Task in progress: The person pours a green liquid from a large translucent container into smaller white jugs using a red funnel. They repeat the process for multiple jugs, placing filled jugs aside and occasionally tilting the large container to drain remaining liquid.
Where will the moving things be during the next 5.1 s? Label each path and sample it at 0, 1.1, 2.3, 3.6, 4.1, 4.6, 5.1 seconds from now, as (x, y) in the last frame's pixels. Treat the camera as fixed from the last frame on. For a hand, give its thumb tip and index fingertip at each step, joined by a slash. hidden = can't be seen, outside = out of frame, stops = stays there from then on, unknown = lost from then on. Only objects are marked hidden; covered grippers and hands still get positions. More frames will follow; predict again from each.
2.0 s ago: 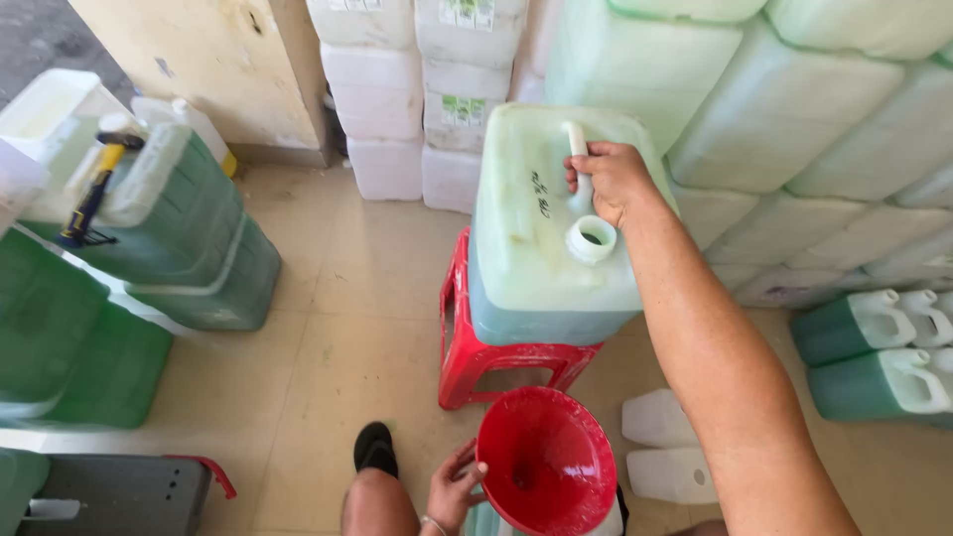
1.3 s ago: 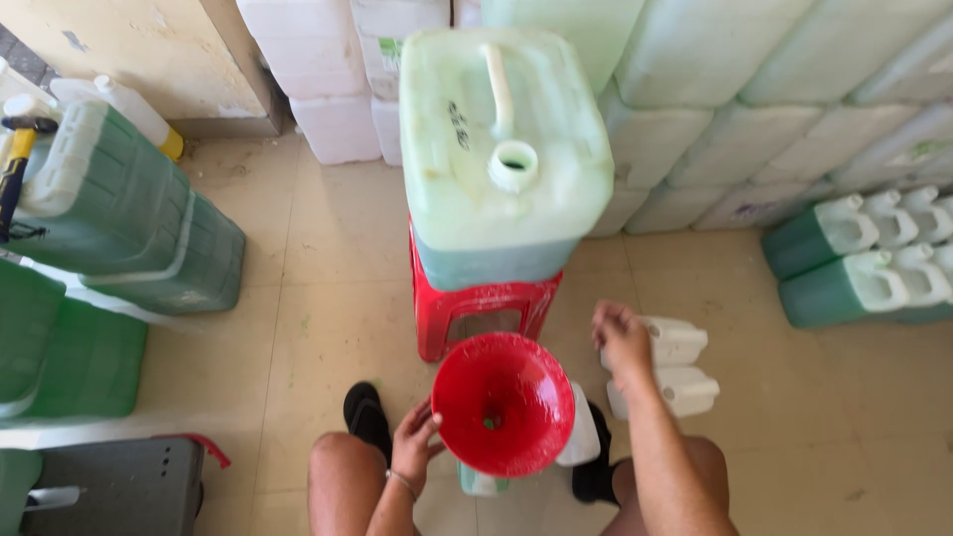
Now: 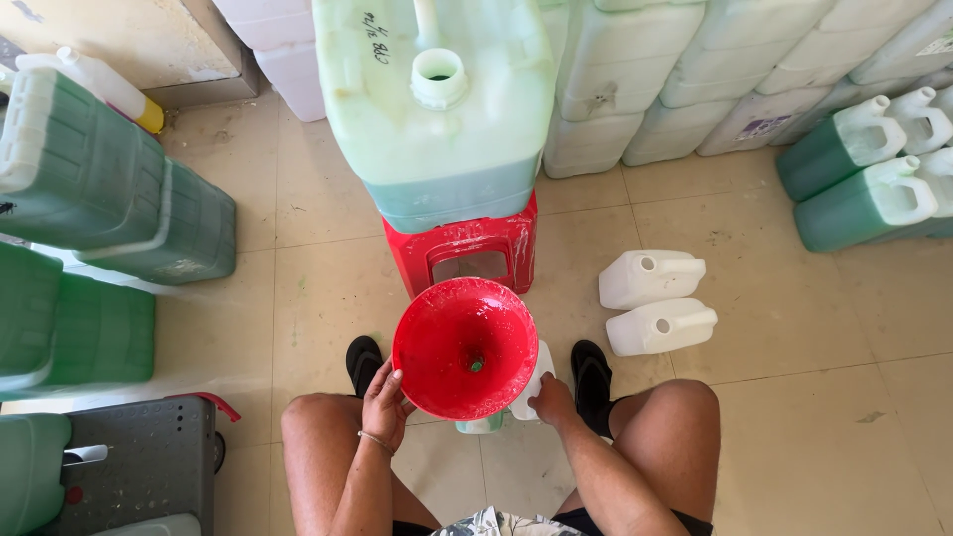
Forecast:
large translucent jerrycan with handwriting: (439, 104) (439, 104) (439, 104) (439, 104) (439, 104) (439, 104) (447, 83)
red funnel: (465, 348) (523, 319) (538, 328) (525, 335) (469, 355) stops
small white jug: (479, 424) (479, 424) (471, 387) (399, 399) stops
small white jug: (535, 383) (531, 400) (531, 400) (511, 410) (471, 426) (430, 439) (430, 439)
left hand: (397, 370)/(399, 353) (454, 326)/(455, 313) (486, 398)/(476, 393) (551, 393)/(540, 384) (484, 399)/(478, 391) (394, 379)/(394, 371) (409, 213)/(455, 220)
right hand: (530, 400)/(540, 383) (592, 300)/(587, 288) (613, 312)/(609, 299) (596, 314)/(594, 302) (537, 323)/(533, 310) (547, 319)/(548, 301) outside/(441, 1)

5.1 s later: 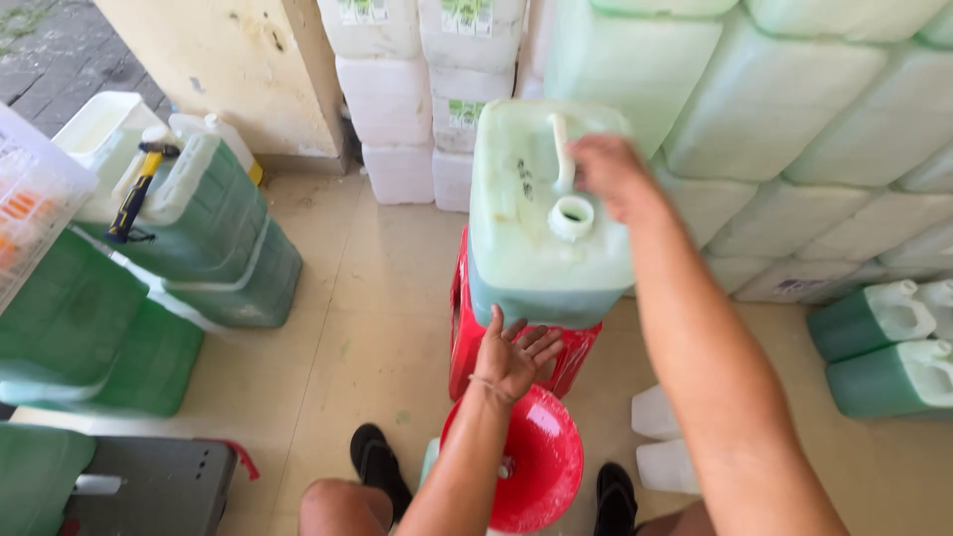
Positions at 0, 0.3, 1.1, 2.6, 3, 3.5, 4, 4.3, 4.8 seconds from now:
large translucent jerrycan with handwriting: (554, 211) (557, 215) (571, 236) (566, 264) stops
left hand: (492, 309)/(524, 321) (489, 303)/(527, 311) (483, 331)/(501, 325) (470, 461)/(464, 425) stops
right hand: (567, 144)/(562, 150) (566, 152)/(559, 158) (576, 216)/(568, 215) (555, 360)/(549, 358) (554, 362)/(549, 361) (572, 356)/(559, 356) (567, 349)/(549, 350) (565, 349)/(546, 350) (559, 347)/(542, 352)

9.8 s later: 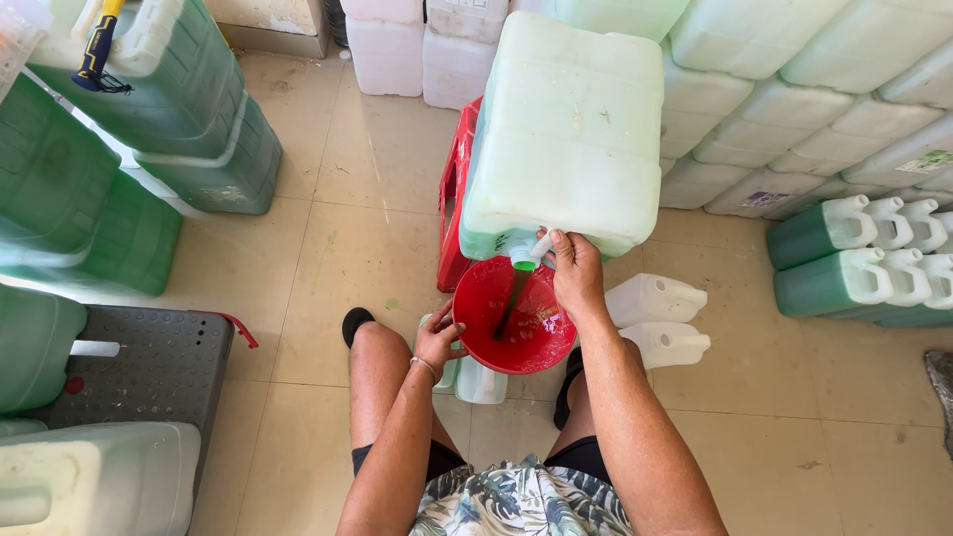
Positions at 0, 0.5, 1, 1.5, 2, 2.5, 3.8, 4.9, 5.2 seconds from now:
right hand: (556, 231)/(543, 230) (557, 230)/(542, 228) (558, 231)/(543, 228) (558, 231)/(543, 230) (560, 233)/(547, 238) (556, 241)/(545, 245) (567, 229)/(555, 241) (595, 173)/(579, 193) (595, 182)/(578, 203)

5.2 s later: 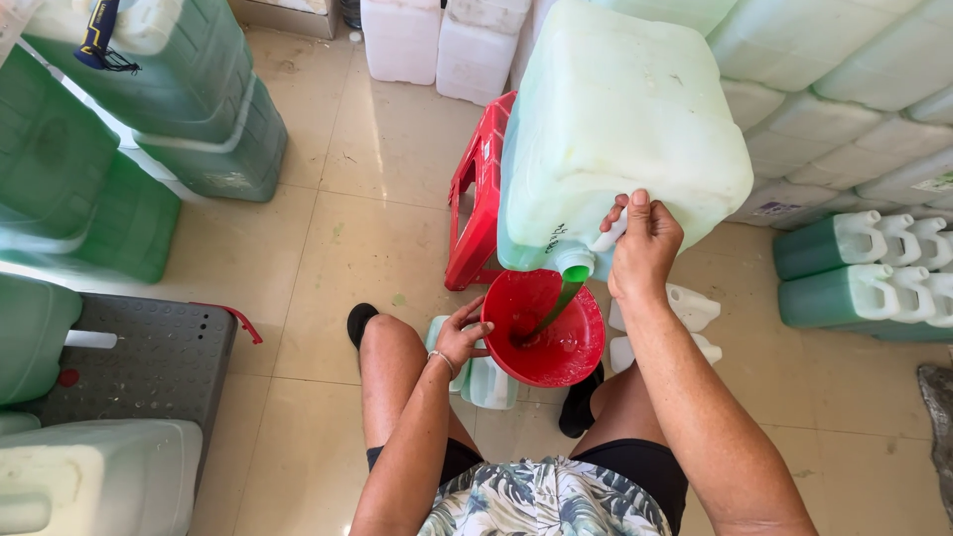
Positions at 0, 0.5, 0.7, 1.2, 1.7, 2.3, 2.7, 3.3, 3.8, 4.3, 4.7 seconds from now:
large translucent jerrycan with handwriting: (618, 141) (621, 142) (621, 144) (623, 141) (636, 152) (635, 161) (636, 154) (633, 164) (634, 134) (628, 77) (602, 72)
right hand: (641, 189)/(620, 209) (639, 186)/(618, 206) (636, 190)/(617, 211) (640, 175)/(620, 198) (664, 144)/(644, 172) (653, 182)/(634, 211) (654, 161)/(633, 192) (654, 173)/(633, 197) (667, 60)/(647, 98) (637, 52)/(631, 40) (617, 22)/(612, 11)

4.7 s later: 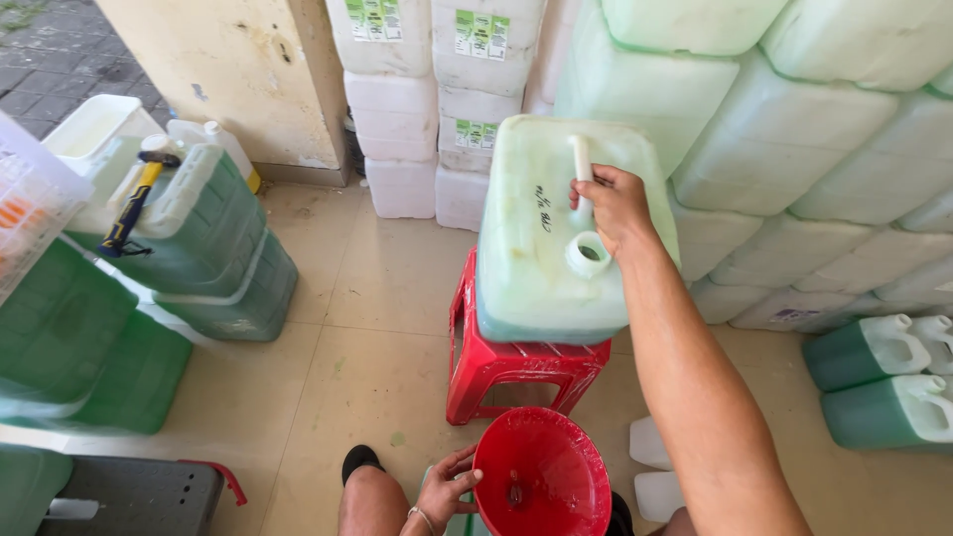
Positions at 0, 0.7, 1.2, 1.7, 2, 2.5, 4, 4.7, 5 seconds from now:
red funnel: (541, 473) (538, 483) (518, 474) (502, 478) (502, 478) (502, 478) (502, 478) (495, 480) (540, 461)
small white jug: (658, 496) (658, 496) (658, 496) (658, 496) (658, 496) (707, 508) (572, 520) outside outside
small white jug: (649, 442) (649, 442) (649, 442) (649, 442) (649, 442) (817, 438) (607, 509) (622, 534) (622, 534)
left hand: (480, 469)/(475, 446) (475, 466)/(470, 443) (454, 466)/(453, 446) (491, 476)/(478, 455) outside (721, 531)/outside outside (416, 486)/(425, 470) (461, 460)/(468, 447)
right hand: (578, 185)/(573, 175) (624, 238)/(627, 215) (591, 458)/(588, 450) (620, 471)/(617, 464) (701, 494)/(701, 488) (750, 477)/(751, 469) (597, 530)/(613, 518) (557, 432)/(550, 424) (600, 420)/(594, 414)

